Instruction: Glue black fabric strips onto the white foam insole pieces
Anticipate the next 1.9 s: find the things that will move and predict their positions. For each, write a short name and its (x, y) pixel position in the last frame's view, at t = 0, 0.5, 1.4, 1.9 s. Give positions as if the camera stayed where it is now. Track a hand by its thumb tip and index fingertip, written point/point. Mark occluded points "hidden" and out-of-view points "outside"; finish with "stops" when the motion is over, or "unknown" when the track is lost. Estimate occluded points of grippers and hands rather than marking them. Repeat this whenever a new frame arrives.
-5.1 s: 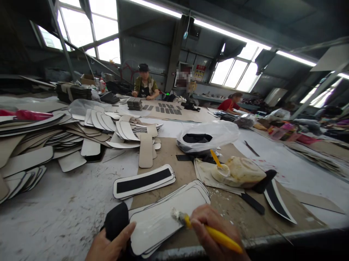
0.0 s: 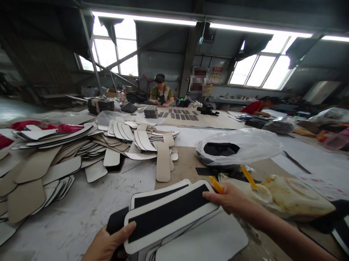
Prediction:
yellow-handled glue brush: (219, 188) (199, 174) (195, 177) (199, 184)
bunch of black fabric strips: (117, 222) (123, 200) (126, 195) (128, 205)
white foam insole piece: (172, 216) (163, 194) stops
black fabric strip: (171, 215) (163, 196) stops
stack of white foam pieces with black strips: (158, 195) (158, 195) (163, 187) (165, 191)
left hand: (138, 218)/(134, 226) (140, 199)/(135, 204) (140, 201)/(135, 199) (137, 213)/(133, 213)
right hand: (202, 193)/(215, 200) (189, 179)/(199, 185) (193, 188)/(189, 182) (198, 193)/(195, 187)

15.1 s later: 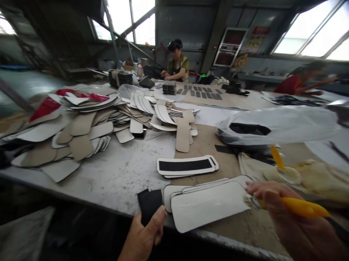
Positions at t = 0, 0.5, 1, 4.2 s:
yellow-handled glue brush: (284, 205) (196, 212) (262, 217) (278, 218)
bunch of black fabric strips: (151, 205) (151, 208) (152, 212) hidden
black fabric strip: hidden (170, 211) (199, 212) (203, 209)
right hand: (264, 194)/(253, 197) (171, 201)/(181, 217) (237, 193)/(246, 204) (252, 199)/(260, 214)

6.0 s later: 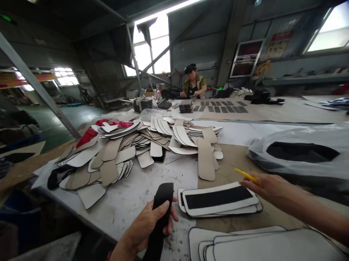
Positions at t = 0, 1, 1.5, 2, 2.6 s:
yellow-handled glue brush: (251, 178) (265, 255) outside outside outside
bunch of black fabric strips: (161, 214) outside (183, 251) (186, 246) (183, 243)
left hand: (168, 201)/(176, 200) outside outside/(200, 258) outside outside
right hand: (241, 183)/(248, 185) (242, 259)/outside outside outside outside

